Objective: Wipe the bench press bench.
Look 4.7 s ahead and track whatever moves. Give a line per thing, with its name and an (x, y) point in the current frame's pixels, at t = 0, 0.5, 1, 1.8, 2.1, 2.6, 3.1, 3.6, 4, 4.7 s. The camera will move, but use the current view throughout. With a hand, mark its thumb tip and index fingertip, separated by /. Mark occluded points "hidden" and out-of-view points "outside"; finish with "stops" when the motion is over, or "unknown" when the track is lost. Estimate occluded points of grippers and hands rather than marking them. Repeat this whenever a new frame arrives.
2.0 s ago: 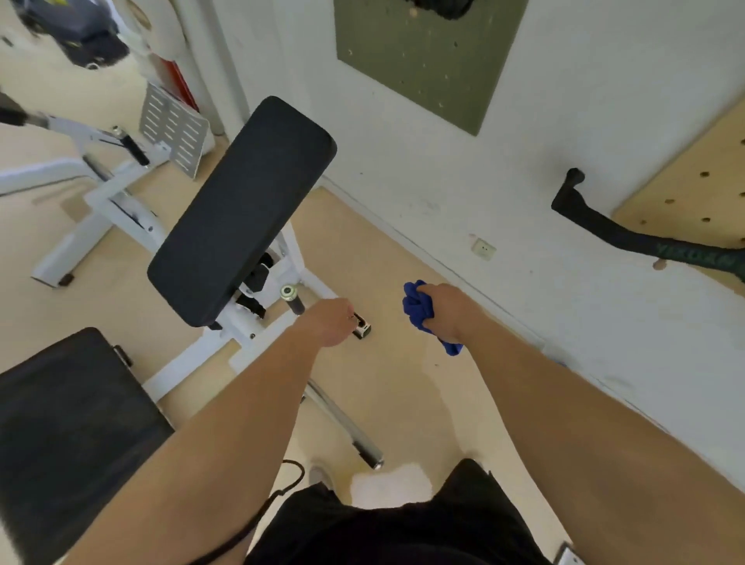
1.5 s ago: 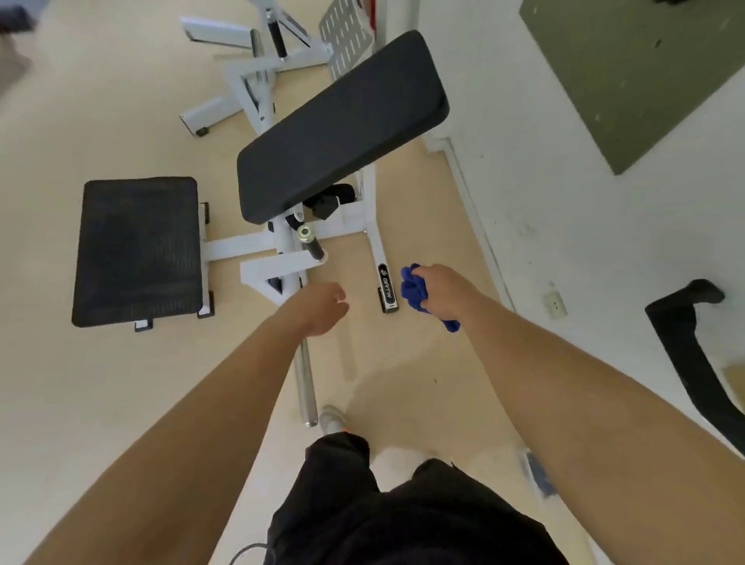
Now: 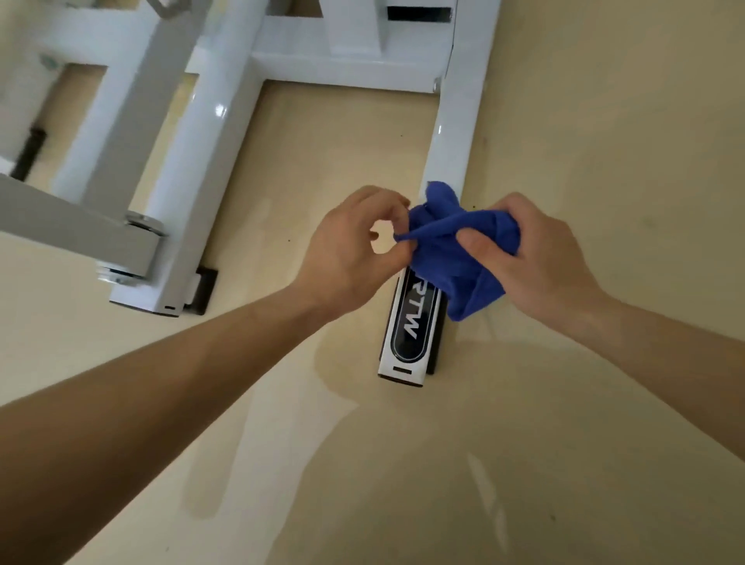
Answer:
blue towel: (454, 249) (422, 263) (441, 192) (411, 324) (430, 246) (448, 175) (468, 79) (471, 59) (466, 82) (440, 216)
left hand: (406, 245)/(400, 236) (381, 231)/(382, 225) (427, 183)/(434, 187) (405, 330)/(402, 292) (417, 261)/(422, 246) (437, 171)/(438, 169) (455, 73)/(446, 90) (453, 52)/(441, 67) (453, 89)/(449, 110) (423, 208)/(425, 223)
right hand: (462, 233)/(485, 236) (463, 237)/(483, 244) (451, 181)/(451, 176) (419, 330)/(428, 290) (439, 259)/(440, 232) (456, 172)/(451, 161) (473, 74)/(469, 92) (472, 52)/(475, 64) (469, 83)/(467, 99) (442, 216)/(446, 232)

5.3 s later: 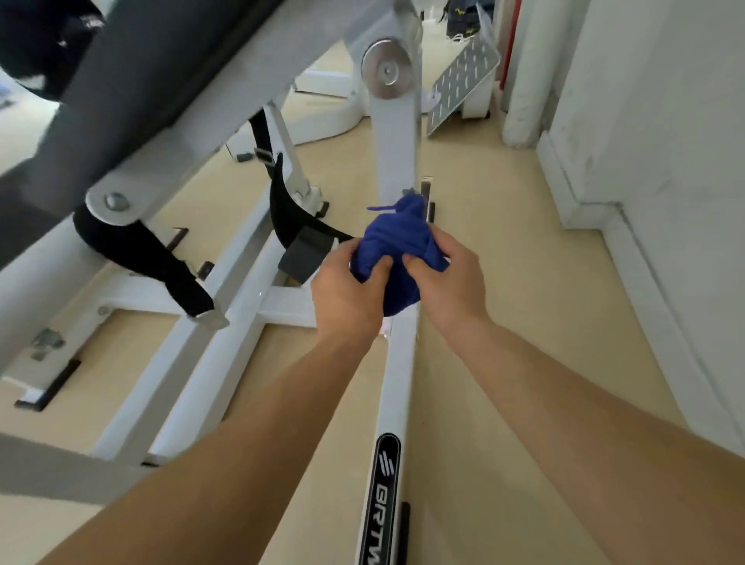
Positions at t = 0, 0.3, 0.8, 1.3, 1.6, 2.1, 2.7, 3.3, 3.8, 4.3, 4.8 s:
blue towel: (396, 248) (405, 125) (400, 176) (398, 145) (403, 211) (402, 261) (396, 302) (392, 345) (361, 360) (320, 292) (330, 290)
left hand: (384, 254)/(378, 243) (373, 129)/(363, 103) (380, 165)/(384, 164) (370, 131)/(378, 130) (380, 198)/(381, 181) (386, 259)/(390, 249) (390, 299)/(393, 314) (393, 340)/(387, 348) (362, 338)/(362, 326) (316, 280)/(303, 279) (327, 283)/(320, 283)
right hand: (411, 259)/(401, 236) (418, 146)/(424, 92) (412, 155)/(406, 159) (414, 124)/(412, 128) (412, 196)/(413, 190) (415, 260)/(412, 264) (415, 291)/(414, 299) (405, 336)/(415, 345) (370, 349)/(346, 348) (381, 367)/(383, 346) (380, 368)/(383, 363)

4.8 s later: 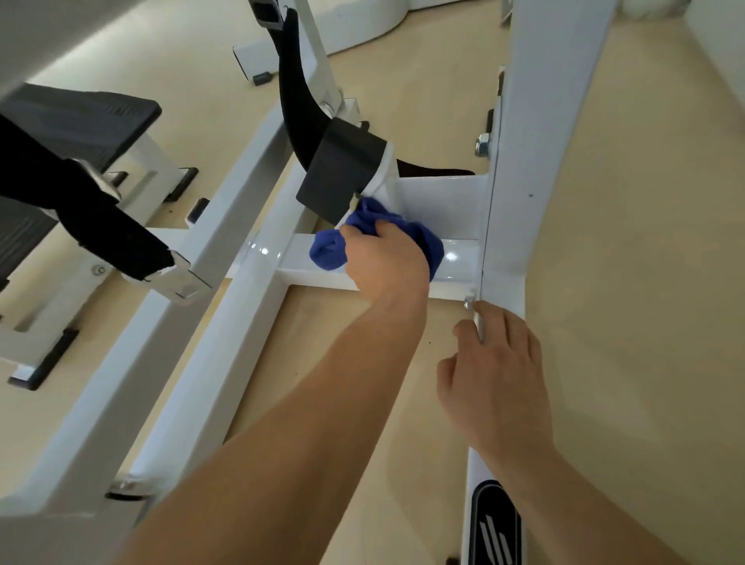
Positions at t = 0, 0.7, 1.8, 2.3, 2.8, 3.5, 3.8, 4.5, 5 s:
blue towel: (378, 235) (445, 208) (463, 224) (456, 265) (447, 251) (449, 269) (458, 274) (456, 276) (324, 270)
left hand: (374, 222)/(363, 224) (436, 211)/(438, 182) (446, 209)/(456, 185) (438, 251)/(439, 245) (426, 231)/(428, 223) (442, 298)/(452, 258) (447, 280)/(456, 238) (445, 298)/(448, 253) (313, 277)/(314, 250)

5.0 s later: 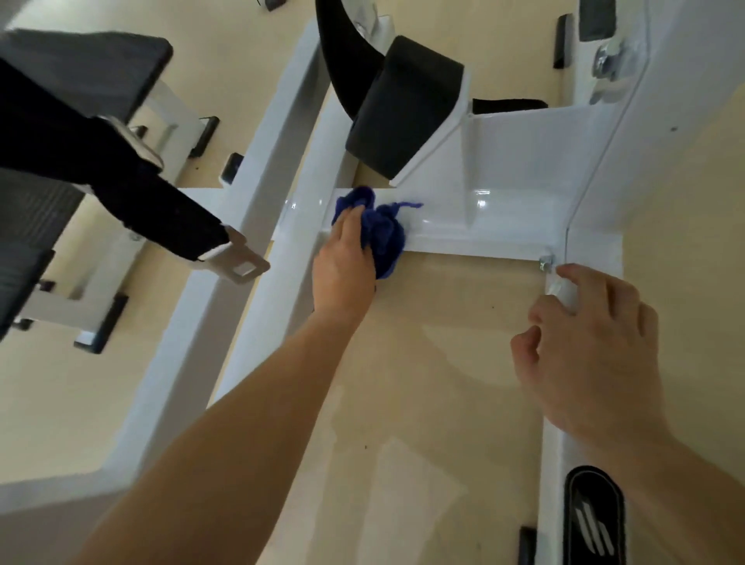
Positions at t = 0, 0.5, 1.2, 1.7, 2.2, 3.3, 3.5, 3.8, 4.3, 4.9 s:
blue towel: (375, 231) (364, 199) (383, 238) (347, 245) (425, 247) (347, 248) (363, 258) (371, 367) (220, 459) (56, 547)
left hand: (364, 239)/(363, 208) (360, 190)/(360, 182) (388, 238)/(369, 208) (344, 240)/(333, 222) (421, 246)/(402, 241) (330, 240)/(326, 228) (357, 267)/(348, 257) (360, 356)/(332, 336) (150, 526)/(178, 480) outside
right hand: (542, 333)/(547, 330) (544, 333)/(550, 333) (544, 336)/(550, 337) (544, 337)/(552, 338) (543, 336)/(550, 338) (544, 336)/(550, 335) (542, 335)/(551, 329) (481, 364)/(460, 327) (205, 442)/(202, 410) (51, 549)/(49, 493)

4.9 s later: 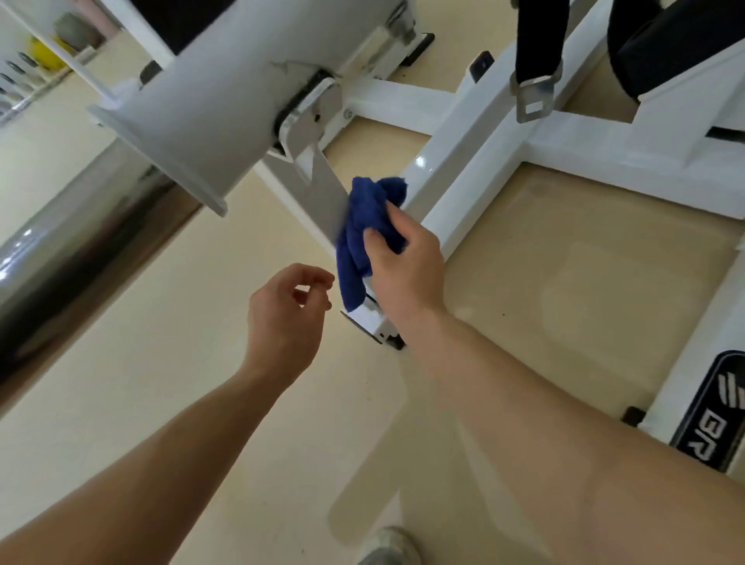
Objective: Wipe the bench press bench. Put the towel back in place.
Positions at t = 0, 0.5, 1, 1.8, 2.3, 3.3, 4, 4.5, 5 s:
blue towel: (365, 235) (374, 253) (515, 340) hidden hidden hidden outside outside outside
left hand: (309, 286)/(333, 281) (311, 321)/(331, 313) (436, 389)/(430, 381) unknown
right hand: (371, 230)/(369, 205) (369, 253)/(376, 237) (529, 341)/(517, 333) unknown

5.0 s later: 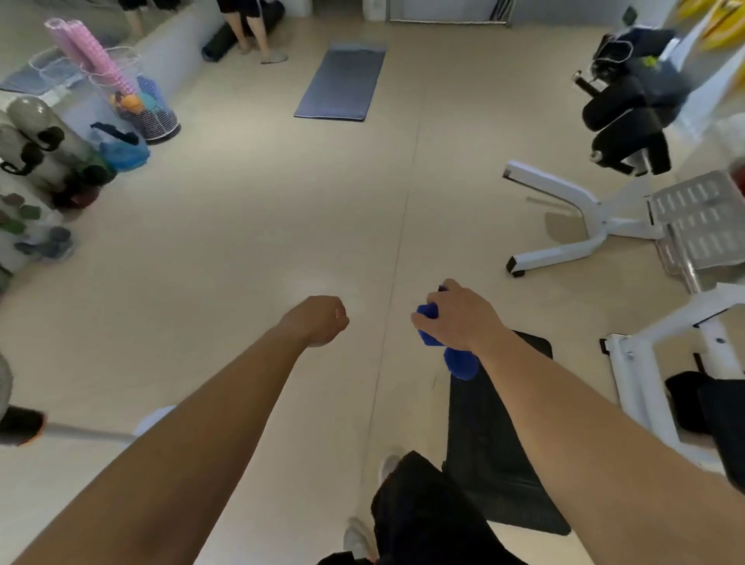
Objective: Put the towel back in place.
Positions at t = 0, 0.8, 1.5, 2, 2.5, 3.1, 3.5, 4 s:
blue towel: (446, 334) (448, 130) (477, 43) outside outside outside outside outside
left hand: (343, 316)/(342, 319) (395, 115)/(394, 121) (444, 28)/(443, 35) outside outside outside outside outside
right hand: (416, 314)/(436, 322) (441, 120)/(446, 119) (473, 34)/(478, 36) outside outside outside outside outside

